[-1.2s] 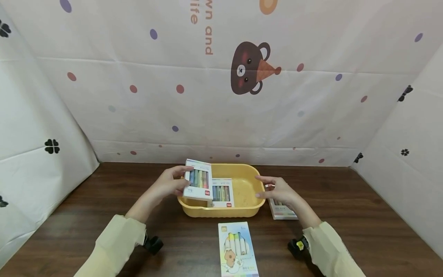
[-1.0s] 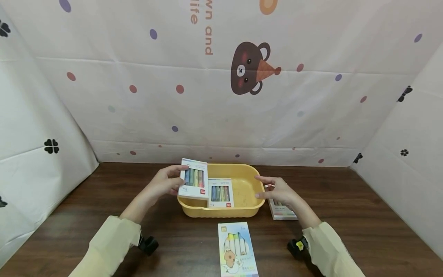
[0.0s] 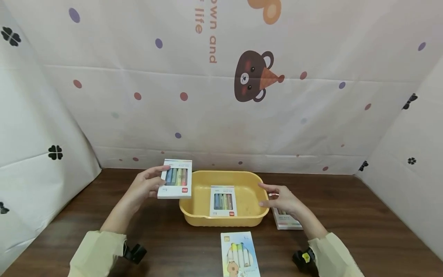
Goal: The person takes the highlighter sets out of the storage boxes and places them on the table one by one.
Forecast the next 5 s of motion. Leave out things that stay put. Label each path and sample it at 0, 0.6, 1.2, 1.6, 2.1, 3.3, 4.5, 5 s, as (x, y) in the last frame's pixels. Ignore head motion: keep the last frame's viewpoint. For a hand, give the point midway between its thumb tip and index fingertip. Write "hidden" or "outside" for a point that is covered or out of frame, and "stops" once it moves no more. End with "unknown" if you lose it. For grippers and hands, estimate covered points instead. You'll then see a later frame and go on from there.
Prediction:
white box of pastel highlighters: (176, 179) (164, 180) (162, 191) (162, 195) (162, 197) stops
left hand: (166, 175) (154, 176) (155, 187) (156, 191) (156, 193) (160, 186) (192, 188) (209, 186)

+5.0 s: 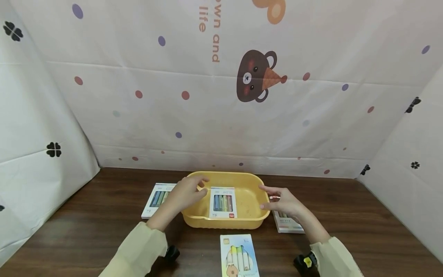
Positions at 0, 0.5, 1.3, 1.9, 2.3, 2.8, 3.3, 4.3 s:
white box of pastel highlighters: (223, 203) (223, 203) (223, 203) (221, 204) (219, 203) (219, 200) (218, 199) (206, 191)
left hand: (209, 187) (216, 196) (218, 199) (216, 198) (215, 194) (218, 196) (218, 196) (201, 185)

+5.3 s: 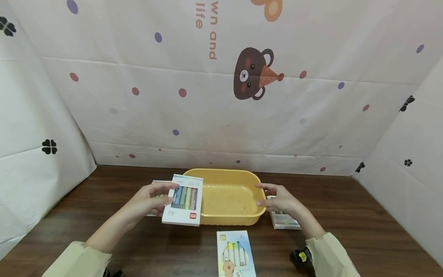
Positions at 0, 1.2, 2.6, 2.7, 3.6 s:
white box of pastel highlighters: (183, 200) (160, 237) (169, 252) stops
left hand: (176, 195) (151, 230) (159, 247) (160, 248) (159, 252)

